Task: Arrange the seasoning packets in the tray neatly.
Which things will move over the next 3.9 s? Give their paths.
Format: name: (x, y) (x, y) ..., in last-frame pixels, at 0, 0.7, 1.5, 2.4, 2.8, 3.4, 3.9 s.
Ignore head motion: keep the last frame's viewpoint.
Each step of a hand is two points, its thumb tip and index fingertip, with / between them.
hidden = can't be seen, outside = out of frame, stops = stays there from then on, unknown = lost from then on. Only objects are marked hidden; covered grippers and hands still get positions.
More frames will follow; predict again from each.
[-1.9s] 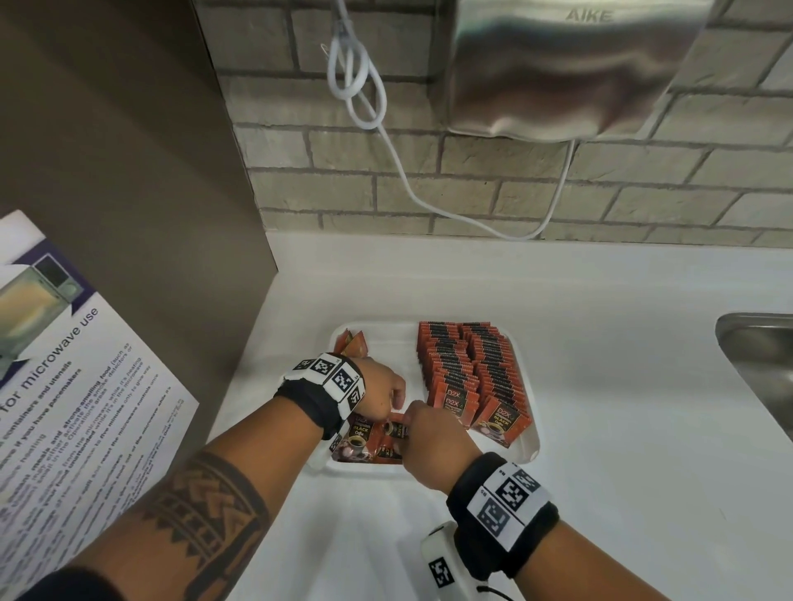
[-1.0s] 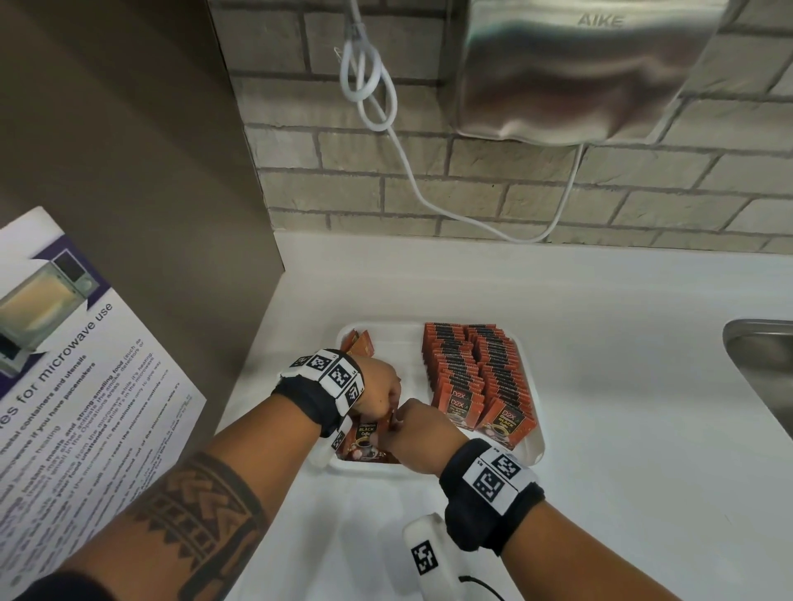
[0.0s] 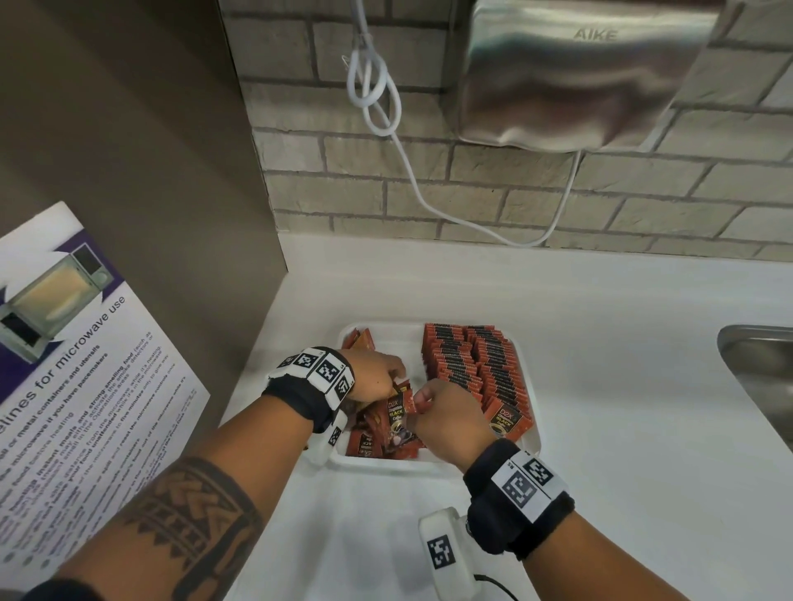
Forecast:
bunch of orange seasoning packets: (394, 416) (419, 398) (428, 334) (409, 326) (407, 330) (421, 328) (428, 327)
left hand: (384, 380)/(405, 374) (375, 374)/(382, 381) (419, 315)/(439, 302) (415, 331)/(411, 297) (408, 315)/(411, 304) (418, 322)/(408, 299) (424, 324)/(413, 300)
right hand: (413, 418)/(416, 410) (436, 400)/(442, 390) (436, 334)/(441, 317) (452, 310)/(453, 307) (440, 310)/(444, 301) (454, 308)/(453, 296) (431, 328)/(439, 305)

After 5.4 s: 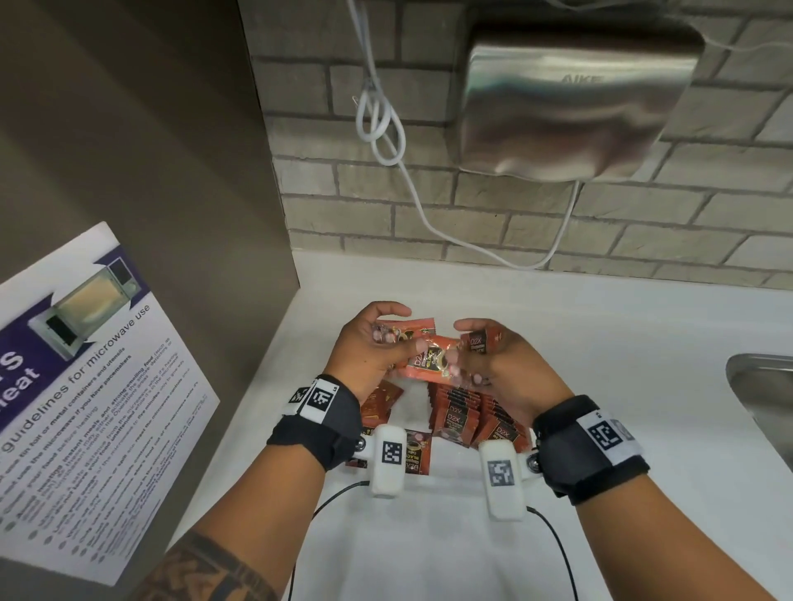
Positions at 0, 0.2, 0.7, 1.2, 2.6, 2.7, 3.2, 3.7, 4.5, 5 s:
bunch of orange seasoning packets: (428, 352) (438, 365) (433, 342) (434, 342) (457, 346) (462, 349) (460, 373) (448, 377) (405, 320) (405, 326)
left hand: (426, 345)/(411, 316) (447, 356)/(434, 314) (431, 324)/(427, 315) (435, 336)/(433, 328) (441, 336)/(437, 318) (441, 343)/(436, 327) (471, 404)/(497, 318) (453, 391)/(478, 334) (425, 311)/(434, 293) (429, 351)/(426, 324)
right hand: (445, 357)/(453, 331) (425, 392)/(417, 360) (437, 350)/(442, 331) (426, 352)/(438, 324) (463, 336)/(459, 307) (461, 329)/(461, 308) (438, 358)/(430, 347) (430, 365)/(425, 363) (431, 311)/(443, 285) (425, 304)/(422, 303)

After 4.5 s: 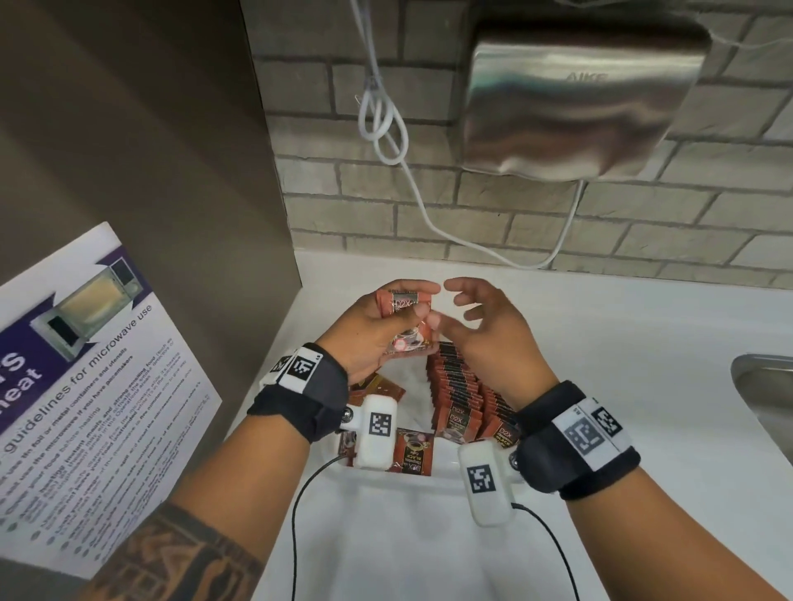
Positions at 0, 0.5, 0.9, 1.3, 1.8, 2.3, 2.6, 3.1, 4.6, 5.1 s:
bunch of orange seasoning packets: (408, 320) (407, 326) (373, 343) (384, 398) (391, 390) (392, 354) (387, 346) (378, 396) (392, 348) (381, 340)
orange and black seasoning packet: hidden (416, 324) (411, 319) (407, 352) (407, 351) hidden hidden hidden hidden hidden
left hand: (427, 311)/(437, 294) (431, 352)/(429, 324) (408, 355)/(394, 349) (405, 386)/(402, 391) (407, 378)/(401, 391) (416, 368)/(414, 359) (415, 352)/(418, 341) (413, 389)/(401, 395) (409, 373)/(413, 361) (409, 363)/(406, 352)
right hand: (433, 311)/(446, 285) (428, 304)/(425, 303) (430, 303)/(424, 307) (418, 334)/(418, 333) (422, 338)/(414, 337) (410, 333)/(411, 337) (414, 333)/(414, 326) (425, 325)/(417, 334) (415, 345)/(411, 340) (418, 322)/(415, 322)

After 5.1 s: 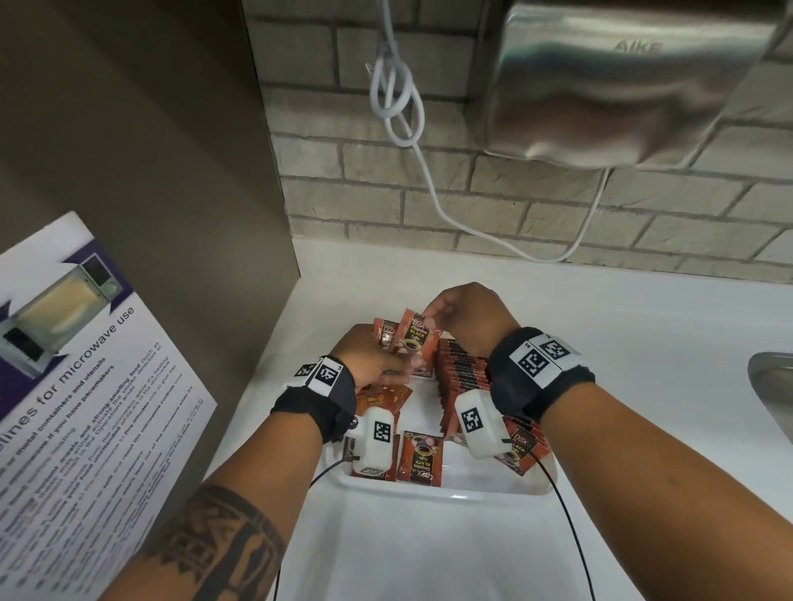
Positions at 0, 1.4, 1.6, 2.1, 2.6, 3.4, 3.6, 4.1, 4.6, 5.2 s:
bunch of orange seasoning packets: (389, 340) (397, 385) (402, 350) (400, 347) (395, 401) (398, 399) (397, 399) hidden hidden hidden
orange and black seasoning packet: (416, 335) (418, 351) hidden hidden hidden hidden hidden hidden hidden hidden
left hand: (419, 365)/(415, 352) (416, 383)/(416, 380) (427, 364)/(429, 354) (430, 372)/(428, 356) (418, 394)/(412, 392) (419, 388)/(411, 397) (419, 388)/(411, 394) (418, 376)/(428, 359) (420, 368)/(393, 376) (416, 384)/(423, 381)
right hand: (429, 320)/(426, 321) (436, 332)/(426, 343) (422, 340)/(421, 339) (427, 326)/(423, 329) (434, 334)/(425, 343) (434, 336)/(428, 340) (436, 338)/(430, 341) (416, 339)/(415, 338) (422, 326)/(421, 326) (430, 342)/(427, 342)

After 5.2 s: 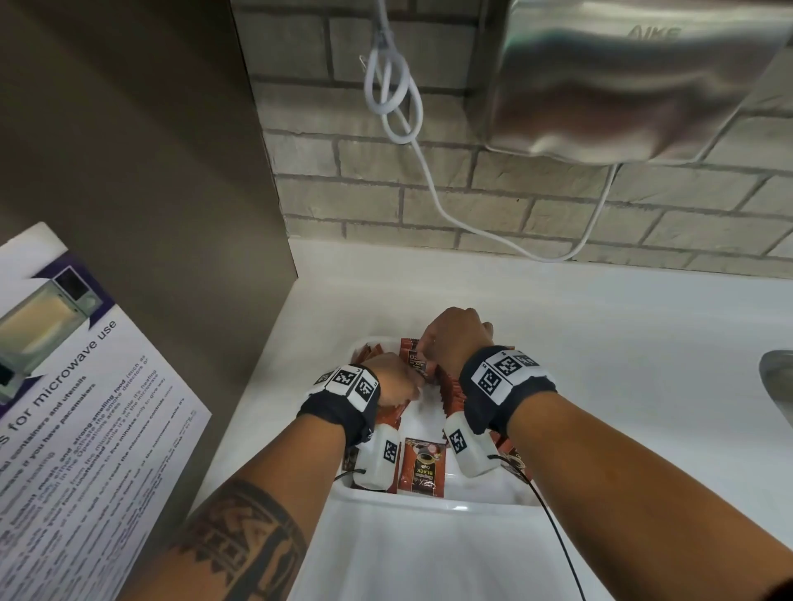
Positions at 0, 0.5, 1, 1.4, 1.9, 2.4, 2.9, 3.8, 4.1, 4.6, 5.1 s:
small stack of orange and black packets: (423, 467) (423, 467) (423, 467) (423, 467) (412, 466) (392, 465) (386, 464) (377, 467) (377, 465) (377, 457) (395, 450)
small bunch of orange and yellow packets: (368, 353) (368, 353) (368, 353) (368, 353) (368, 353) (368, 353) (368, 353) (368, 353) (368, 353) (375, 358) (389, 383)
left hand: (417, 391)/(425, 385) (420, 394)/(425, 390) (404, 390)/(403, 393) (428, 453)/(435, 435) (408, 444)/(421, 441) (392, 425)/(401, 426) (384, 417)/(389, 420) (371, 421)/(364, 424) (366, 420)/(361, 431) (364, 398)/(360, 405) (373, 410)/(388, 374)
right hand: (431, 346)/(429, 345) (433, 346)/(422, 350) (439, 342)/(419, 350) (451, 472)/(452, 491) (436, 472)/(436, 480) (414, 460)/(412, 457) (403, 459)/(404, 451) (392, 449)/(405, 458) (378, 451)/(390, 456) (377, 443)/(397, 454) (395, 446)/(417, 455)

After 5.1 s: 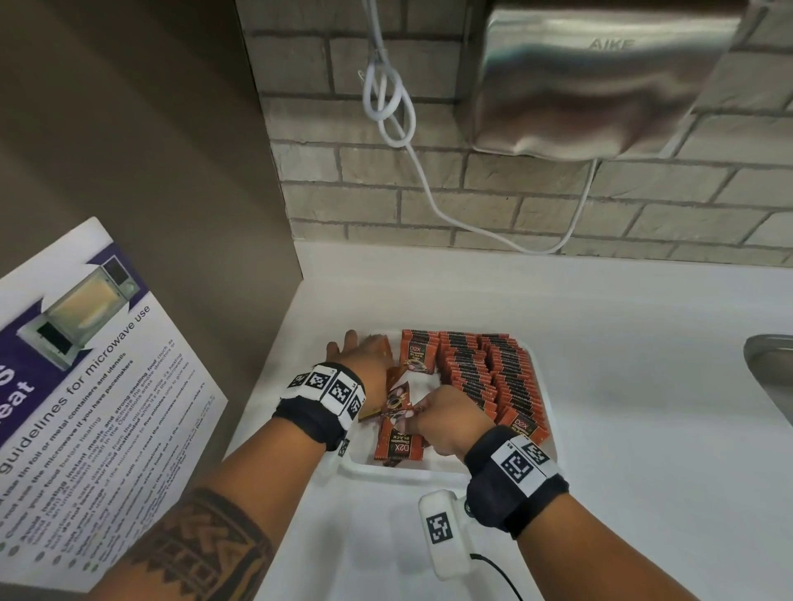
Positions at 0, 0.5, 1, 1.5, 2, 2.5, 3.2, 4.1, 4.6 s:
small stack of orange and black packets: (399, 430) (402, 431) (405, 432) (416, 424) (424, 421) (423, 419) (434, 380) (442, 367) (437, 347)
left hand: (377, 395)/(391, 364) (372, 393)/(372, 380) (380, 416)/(399, 384) (381, 401)/(387, 387) (376, 402)/(381, 398) (377, 389)/(379, 394) (437, 345)/(440, 347) (454, 360)/(454, 324) (432, 331)/(441, 311)
right hand: (399, 425)/(419, 431) (402, 428)/(422, 432) (402, 427)/(418, 432) (419, 418)/(434, 425) (423, 416)/(437, 423) (423, 415)/(435, 418) (442, 370)/(442, 367) (457, 399)/(459, 369) (455, 363)/(463, 345)

